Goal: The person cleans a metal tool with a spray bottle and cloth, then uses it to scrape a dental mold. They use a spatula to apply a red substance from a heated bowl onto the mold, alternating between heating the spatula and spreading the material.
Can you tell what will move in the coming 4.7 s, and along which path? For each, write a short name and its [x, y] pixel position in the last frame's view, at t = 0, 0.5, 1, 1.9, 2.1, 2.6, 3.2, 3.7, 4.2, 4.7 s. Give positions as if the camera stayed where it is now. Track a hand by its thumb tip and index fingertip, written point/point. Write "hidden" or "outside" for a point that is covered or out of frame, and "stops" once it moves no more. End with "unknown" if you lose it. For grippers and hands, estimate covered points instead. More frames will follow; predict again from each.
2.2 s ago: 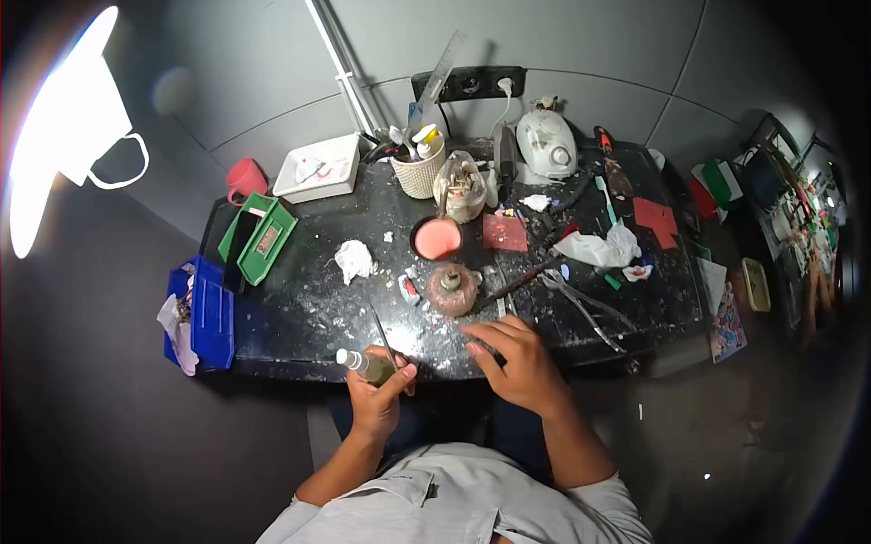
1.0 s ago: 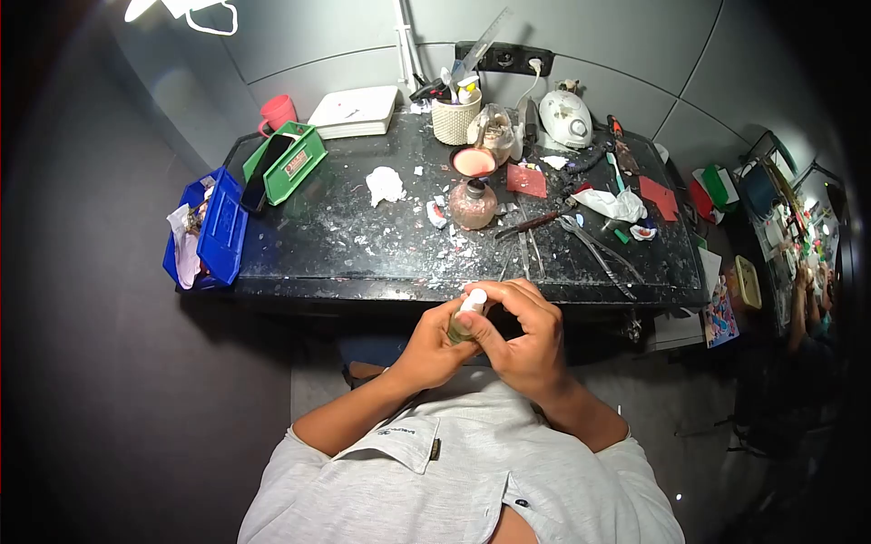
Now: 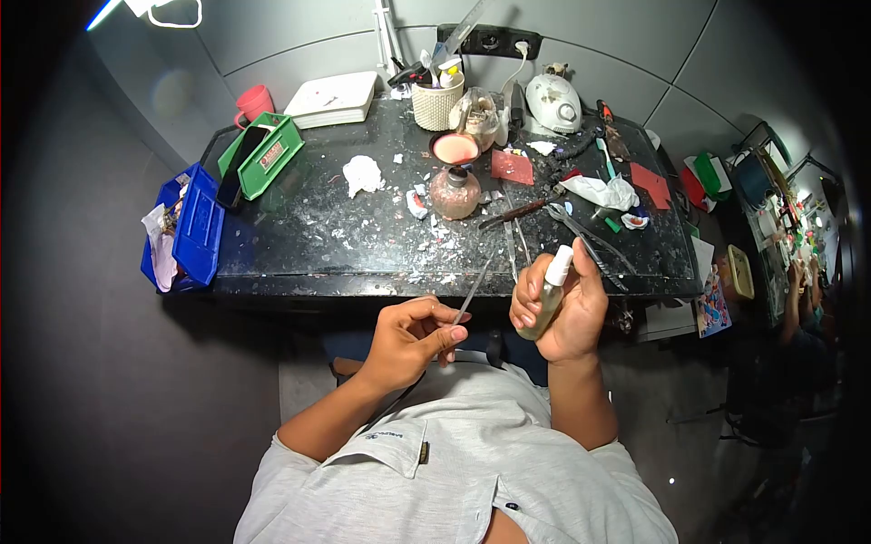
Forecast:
small clear spray bottle with white nozzle: [547, 296] [567, 301] [543, 302] [658, 242] stops
thin metal wax carving tool: [463, 307] [464, 314] [468, 316] [457, 302] [458, 299] [465, 302] [487, 335] [458, 315] [432, 321] [430, 284]
large crumpled white tissue: [603, 192] [603, 192] [603, 192] [603, 192] [603, 192] [576, 209] [536, 279] [577, 230] stops
left hand: [464, 330]/[466, 320] [462, 331]/[469, 327] [465, 335]/[469, 330] [454, 323]/[453, 320] [453, 319]/[452, 314] [463, 323]/[460, 321] [479, 348]/[473, 345] [450, 332]/[443, 335] [464, 351]/[477, 286] [455, 280]/[467, 272]
right hand: [585, 240]/[544, 293] [586, 246]/[575, 324] [549, 269]/[525, 305] [657, 225]/[661, 224] [682, 215]/[700, 221] [588, 226]/[590, 210] [555, 291]/[571, 269] [580, 248]/[604, 208] [488, 289]/[487, 280] [507, 267]/[499, 272]

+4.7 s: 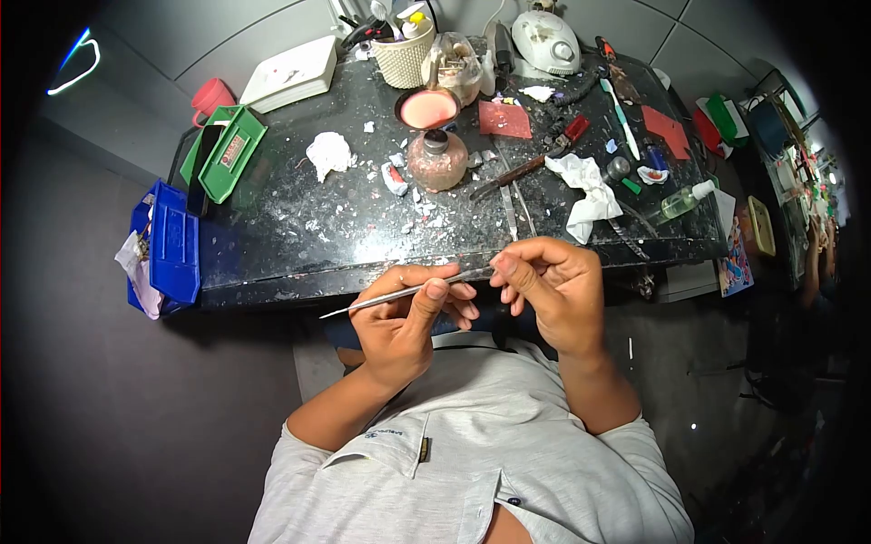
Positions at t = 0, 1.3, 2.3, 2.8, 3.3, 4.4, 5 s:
thin metal wax carving tool: [408, 291] [387, 315] hidden hidden hidden hidden hidden

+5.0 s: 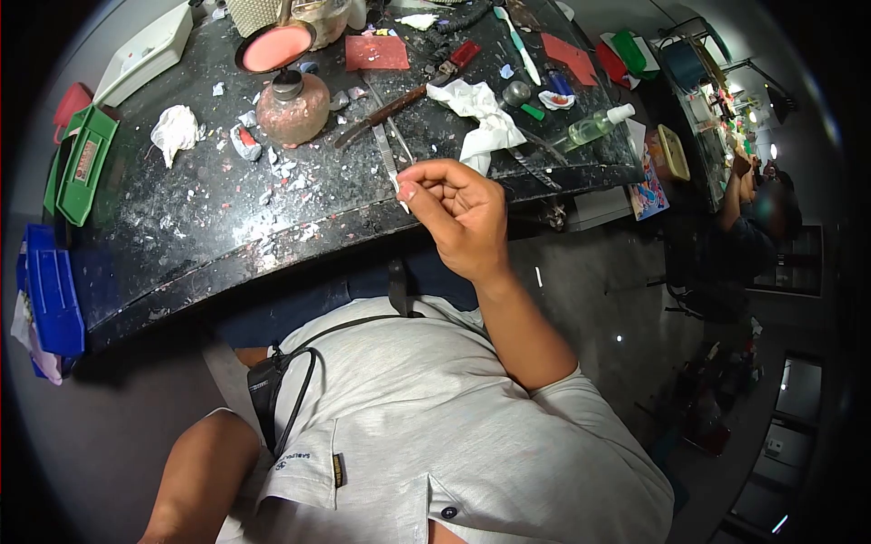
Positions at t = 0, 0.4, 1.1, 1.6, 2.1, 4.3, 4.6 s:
large crumpled white tissue: [483, 120] [483, 120] [483, 120] [483, 120] hidden hidden [404, 109]

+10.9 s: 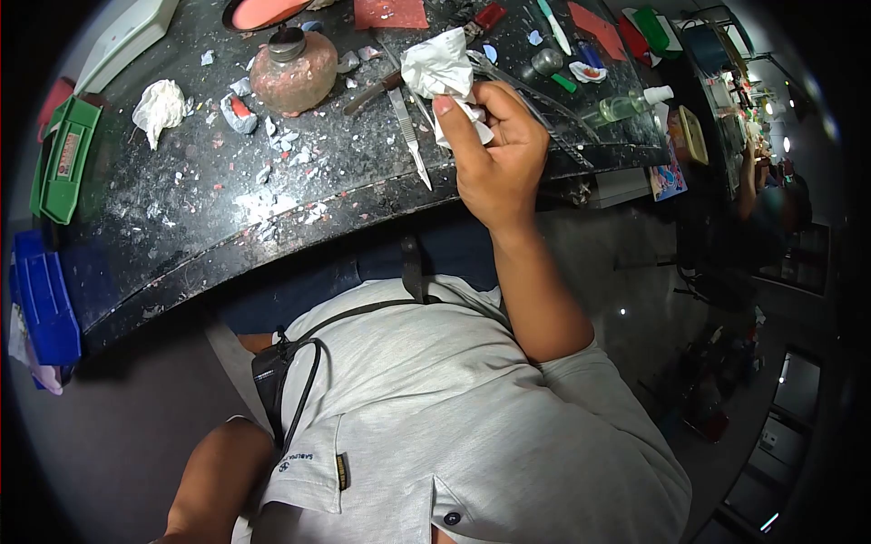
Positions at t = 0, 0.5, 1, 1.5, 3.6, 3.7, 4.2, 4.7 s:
large crumpled white tissue: [441, 73] [440, 73] [439, 72] [449, 77] stops

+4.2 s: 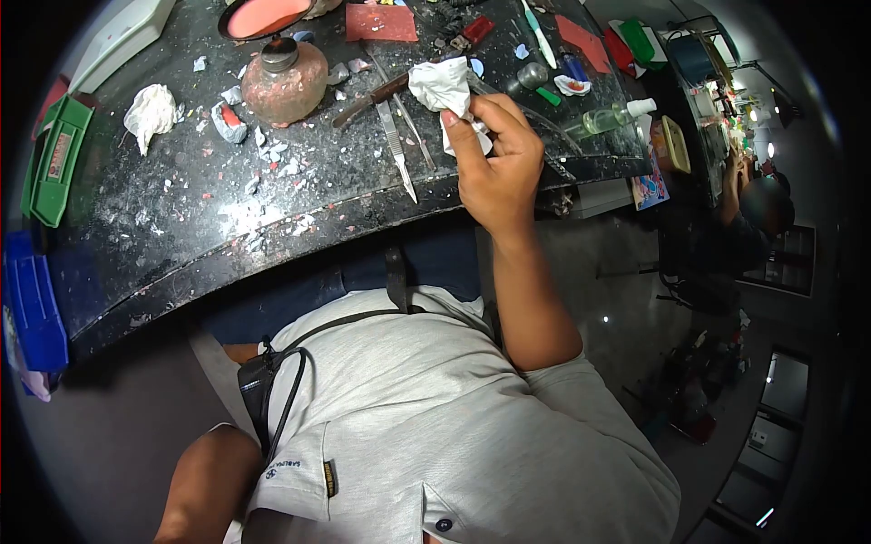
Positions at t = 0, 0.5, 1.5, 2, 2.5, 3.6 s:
large crumpled white tissue: [444, 92] [443, 91] [441, 92] [440, 91] [440, 91] [419, 147]
right hand: [449, 118]/[451, 105] [448, 117]/[451, 104] [447, 118]/[452, 103] [447, 120]/[452, 104] [446, 121]/[453, 108] [410, 178]/[399, 155]

